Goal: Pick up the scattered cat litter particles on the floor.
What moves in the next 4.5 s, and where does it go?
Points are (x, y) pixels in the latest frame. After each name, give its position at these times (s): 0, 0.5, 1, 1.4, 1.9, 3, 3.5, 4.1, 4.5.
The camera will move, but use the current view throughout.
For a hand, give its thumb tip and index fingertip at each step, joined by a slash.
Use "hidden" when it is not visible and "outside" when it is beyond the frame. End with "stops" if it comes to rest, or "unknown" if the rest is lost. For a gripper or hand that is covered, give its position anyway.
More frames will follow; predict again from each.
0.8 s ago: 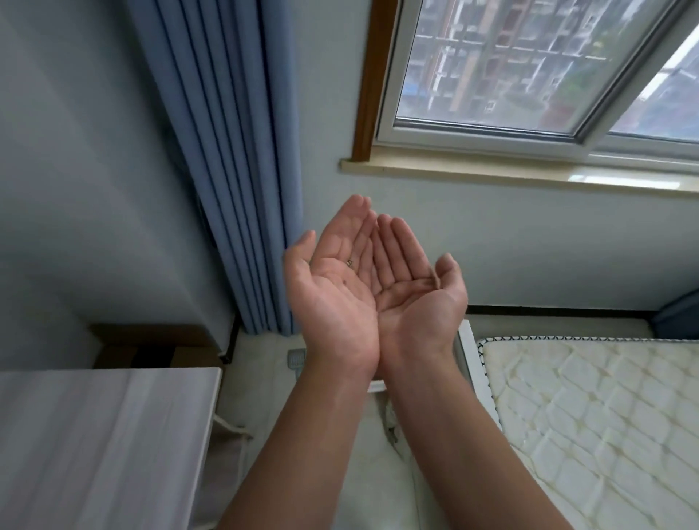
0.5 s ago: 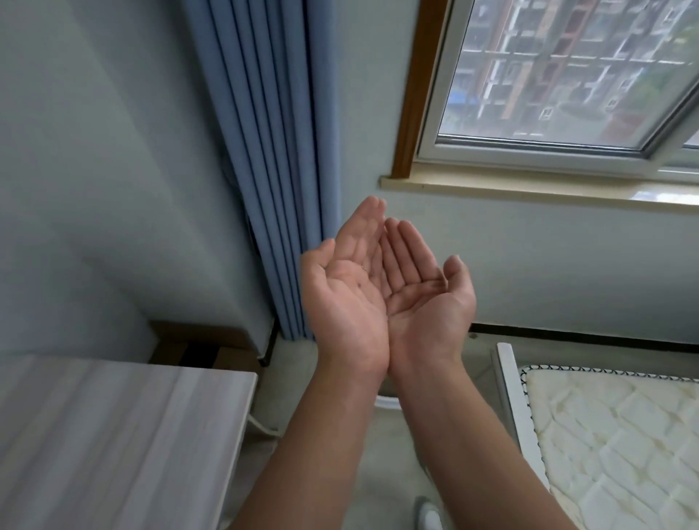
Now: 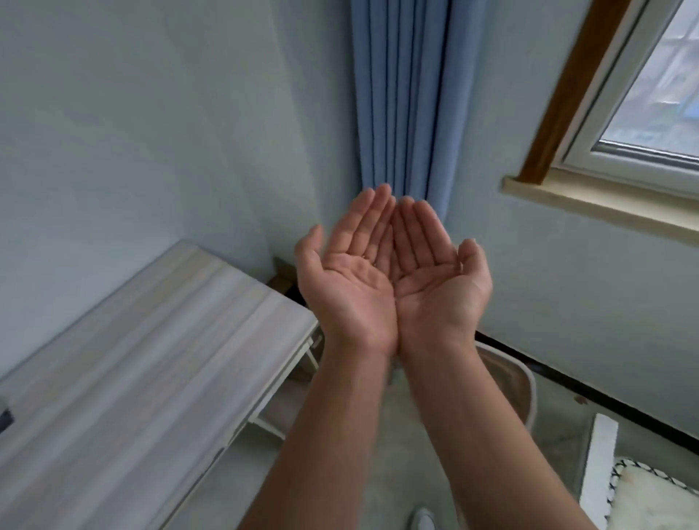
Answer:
left hand: (325, 227)/(382, 196) (68, 390)/(126, 321) unknown
right hand: (460, 240)/(406, 211) (252, 321)/(176, 312) unknown

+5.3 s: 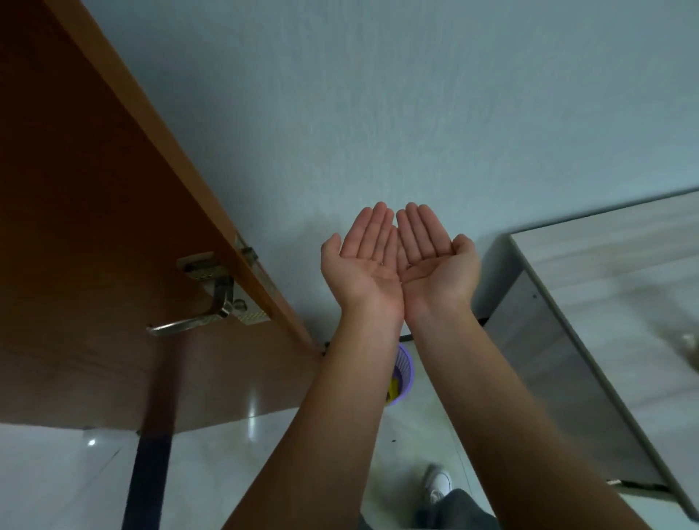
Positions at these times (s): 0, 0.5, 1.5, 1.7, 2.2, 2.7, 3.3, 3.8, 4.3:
small bunch of cat litter particles: (402, 281) (373, 293) (366, 385) (363, 391) (365, 387) hidden hidden hidden hidden
left hand: (343, 234)/(377, 210) (346, 246)/(374, 237) (352, 361)/(365, 358) (351, 368)/(364, 365) (356, 365)/(366, 366) (359, 364)/(371, 368) (365, 357)/(375, 364) (371, 354)/(383, 361) (371, 351)/(380, 357)
right hand: (450, 234)/(411, 209) (420, 269)/(397, 241) (387, 375)/(377, 360) (384, 381)/(372, 367) (382, 376)/(372, 368) (384, 373)/(371, 370) (390, 368)/(377, 368) (389, 363)/(378, 361) (387, 359)/(375, 360)

